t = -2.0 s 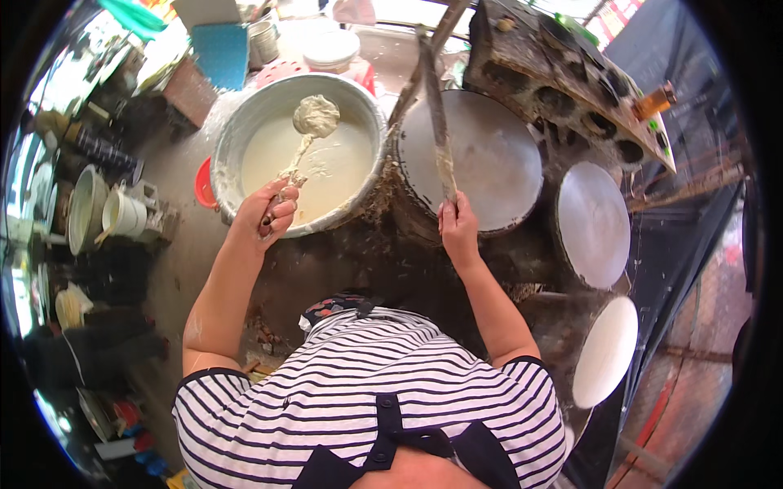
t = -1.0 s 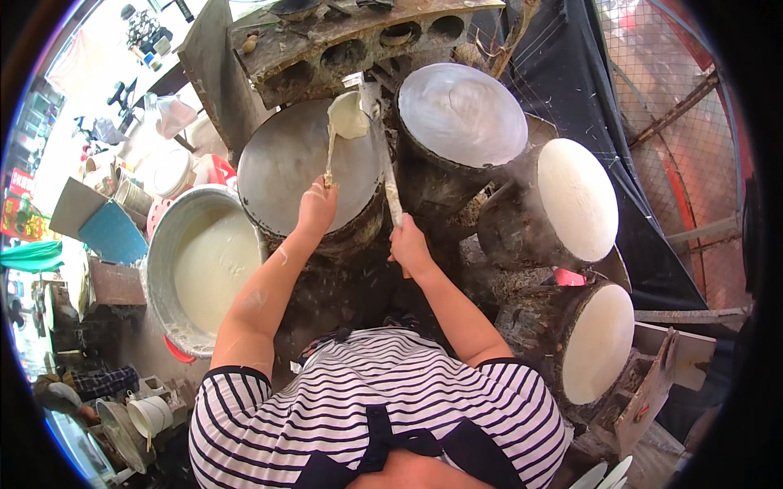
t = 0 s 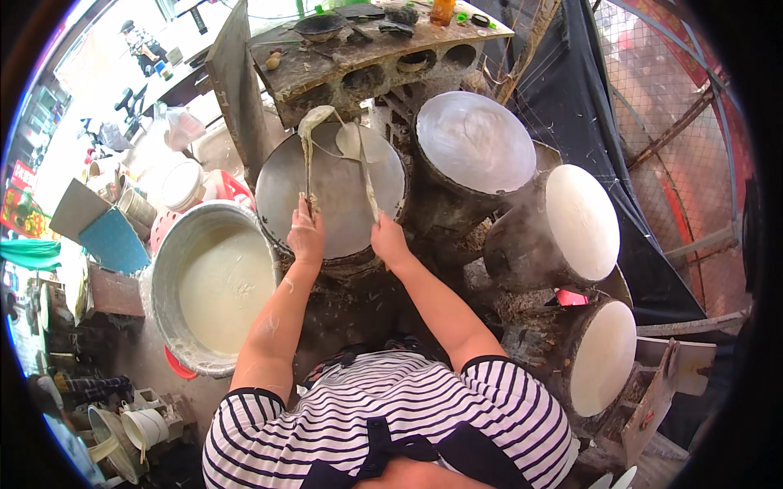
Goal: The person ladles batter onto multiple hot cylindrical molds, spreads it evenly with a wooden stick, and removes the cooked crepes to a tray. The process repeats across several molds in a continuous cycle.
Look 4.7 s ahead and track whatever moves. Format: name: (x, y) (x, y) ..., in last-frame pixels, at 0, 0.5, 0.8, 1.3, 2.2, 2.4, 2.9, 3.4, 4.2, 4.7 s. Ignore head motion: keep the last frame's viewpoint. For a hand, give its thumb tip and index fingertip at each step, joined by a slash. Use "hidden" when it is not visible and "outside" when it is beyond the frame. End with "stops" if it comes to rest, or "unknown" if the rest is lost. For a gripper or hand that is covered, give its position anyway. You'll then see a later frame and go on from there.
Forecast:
batter-coated metal ladle: (307, 154) (289, 159) (278, 174) (259, 193) (234, 230) (237, 235) (238, 251) (233, 270) (227, 309) (216, 313)
flat wooden spreading stick: (369, 189) (381, 175) (373, 174) (355, 184) (341, 169) (326, 183) (339, 165) (320, 166) (341, 198) (294, 263)
left hand: (318, 211)/(301, 195) (315, 211)/(317, 213) (302, 219)/(306, 222) (280, 233)/(284, 238) (264, 267)/(271, 269) (267, 270)/(273, 271) (271, 288)/(278, 289) (267, 301)/(273, 300) (257, 336)/(264, 338) (238, 342)/(244, 343)
right hand: (380, 222)/(380, 216) (390, 211)/(388, 199) (383, 202)/(383, 192) (371, 220)/(372, 207) (363, 187)/(356, 179) (363, 200)/(352, 191) (362, 174)/(352, 166) (361, 168)/(347, 164) (388, 169)/(379, 167) (302, 291)/(303, 297)

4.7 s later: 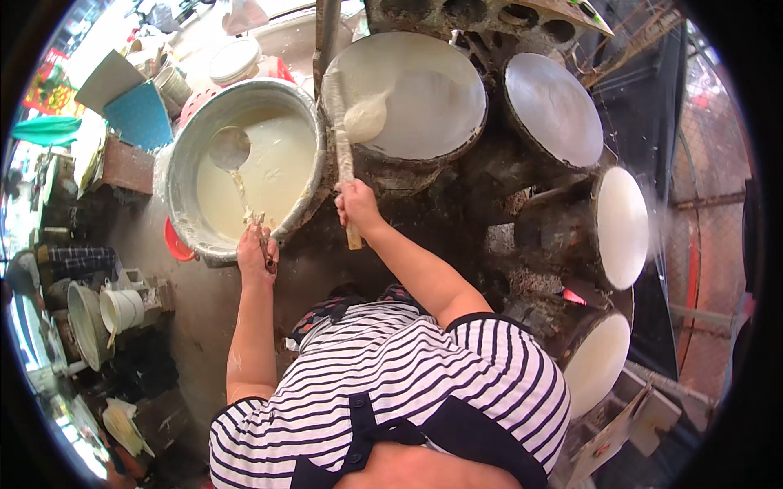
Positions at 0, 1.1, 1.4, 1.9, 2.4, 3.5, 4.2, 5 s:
batter-coated metal ladle: (240, 186) (257, 196) (265, 193) (283, 184) (292, 184) (280, 185) (285, 166) (344, 90)
flat wooden spreading stick: (344, 153) (413, 167) (412, 173) (445, 151) (440, 146) (467, 104) (448, 102) (432, 112)
left hand: (254, 223)/(260, 226) (270, 231)/(276, 235) (277, 228)/(282, 229) (296, 219)/(300, 222) (305, 217)/(308, 219) (291, 217)/(296, 222) (293, 205)/(298, 208) (350, 140)/(349, 145)
right hand: (344, 185)/(341, 191) (416, 191)/(404, 207) (417, 191)/(412, 208) (453, 178)/(448, 199) (459, 175)/(457, 191) (472, 147)/(478, 125) (458, 144)/(462, 124) (444, 152)/(447, 131)

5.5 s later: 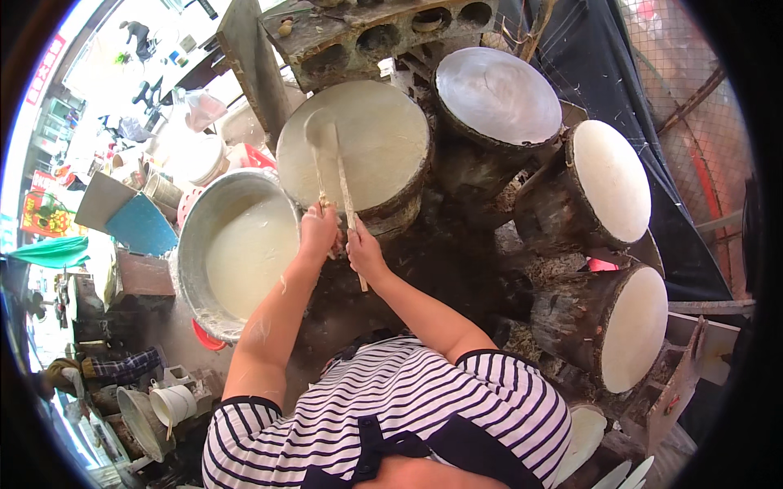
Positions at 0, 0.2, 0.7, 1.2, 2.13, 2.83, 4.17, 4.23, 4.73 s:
batter-coated metal ladle: (318, 169) (311, 183) (210, 184) (228, 254) (253, 269) (275, 295) hidden hidden (247, 298)
flat wooden spreading stick: (347, 202) (357, 208) (405, 157) (392, 167) (351, 202) (286, 308) (296, 312) (298, 309) (280, 310)
large round cooked crepe: (582, 440) (582, 440) (582, 440) (582, 440) (582, 440) (582, 440) outside outside (411, 488)
left hand: (331, 206)/(328, 209) (291, 205)/(293, 211) (191, 229)/(192, 243) (222, 270)/(226, 276) (259, 297)/(261, 298) (267, 299)/(269, 301) (280, 315)/(277, 313) (282, 315)/(279, 312) (258, 306)/(270, 307)
right hand: (351, 232)/(351, 219) (368, 235)/(368, 219) (433, 200)/(429, 179) (414, 206)/(412, 185) (379, 244)/(373, 220) (425, 350)/(435, 341) outside outside outside

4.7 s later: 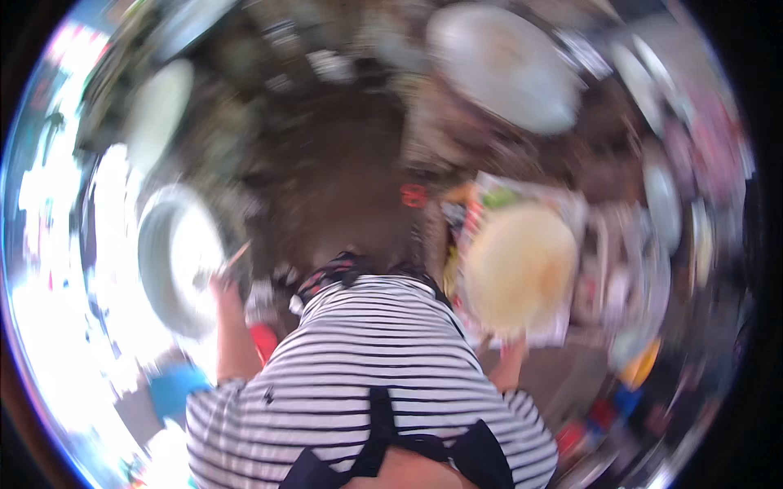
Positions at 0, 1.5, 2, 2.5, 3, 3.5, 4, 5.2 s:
batter-coated metal ladle: (203, 280) (204, 263) (131, 267) (164, 276) (128, 252) (134, 31) outside (189, 10)
flat wooden spreading stick: (231, 262) (198, 235) (125, 216) (115, 195) (141, 134) (224, 4) outside (229, 3)
left hand: (215, 276)/(225, 270) (213, 259)/(217, 258) (144, 276)/(147, 272) (175, 283)/(178, 282) (148, 267)/(150, 263) (128, 55)/(134, 51) outside/(215, 2) (202, 26)/(190, 27)
right hand: (513, 325)/(511, 324) (206, 211)/(209, 207) (134, 178)/(136, 176) (125, 163)/(119, 172) (169, 138)/(169, 138) (238, 12)/(237, 15) outside/(264, 2) (239, 11)/(237, 9)

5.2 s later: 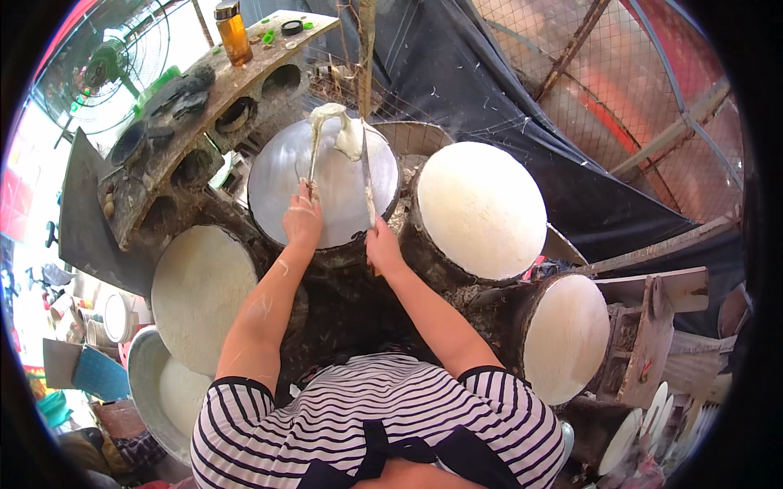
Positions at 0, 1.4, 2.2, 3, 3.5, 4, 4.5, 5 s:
batter-coated metal ladle: (314, 147) (273, 179) (255, 199) (240, 214) (227, 223) (218, 231) (214, 245) (204, 248)
flat wooden spreading stick: (369, 196) (345, 178) (342, 159) (336, 171) (326, 164) (303, 158) (341, 198) (291, 259)
left hand: (317, 200)/(302, 181) (297, 226)/(299, 234) (283, 239)/(285, 245) (272, 250)/(277, 255) (262, 261)/(266, 265) (253, 269)/(259, 273) (247, 284)/(253, 289) (228, 294)/(233, 299)
right hand: (373, 233)/(372, 216) (357, 215)/(355, 198) (358, 183)/(354, 172) (367, 186)/(358, 179) (363, 177)/(351, 171) (347, 159)/(333, 156) (400, 192)/(398, 186) (290, 282)/(286, 290)

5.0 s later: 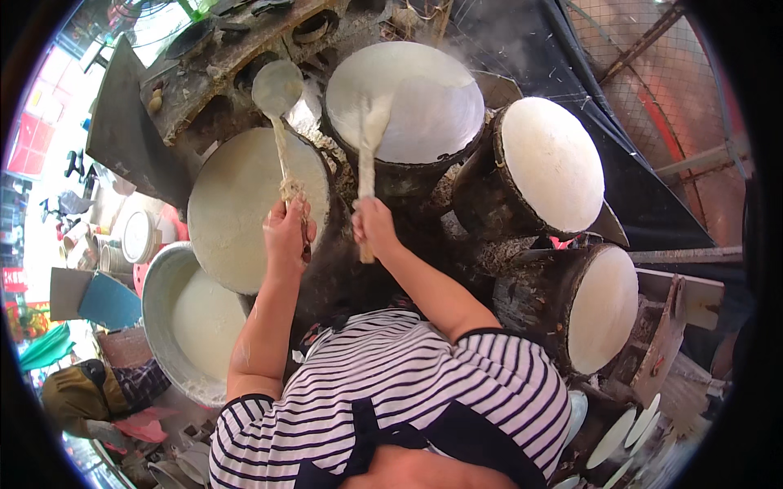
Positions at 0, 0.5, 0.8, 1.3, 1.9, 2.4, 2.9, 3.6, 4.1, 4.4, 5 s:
batter-coated metal ladle: (280, 139) (293, 140) (319, 141) (346, 137) (381, 127) (381, 126) (358, 116) (369, 107) (380, 110) (377, 108) (356, 116)
flat wooden spreading stick: (366, 171) (390, 182) (368, 178) (402, 183) (454, 160) (441, 155) (463, 110) (476, 114) (451, 107) (443, 129) (433, 108)
left hand: (299, 194)/(303, 201) (308, 198)/(310, 205) (329, 197)/(331, 205) (356, 195)/(358, 200) (387, 187)/(389, 190) (388, 183)/(391, 189) (361, 172)/(365, 179) (367, 164)/(371, 172) (378, 164)/(380, 171) (376, 163)/(379, 170) (367, 164)/(368, 170)
right hand: (361, 196)/(354, 205) (384, 206)/(374, 217) (376, 197)/(370, 212) (408, 198)/(403, 219) (457, 184)/(453, 206) (463, 180)/(462, 195) (480, 170)/(481, 144) (471, 157)/(479, 135) (464, 149)/(467, 126) (447, 178)/(454, 153) (459, 151)/(452, 128)

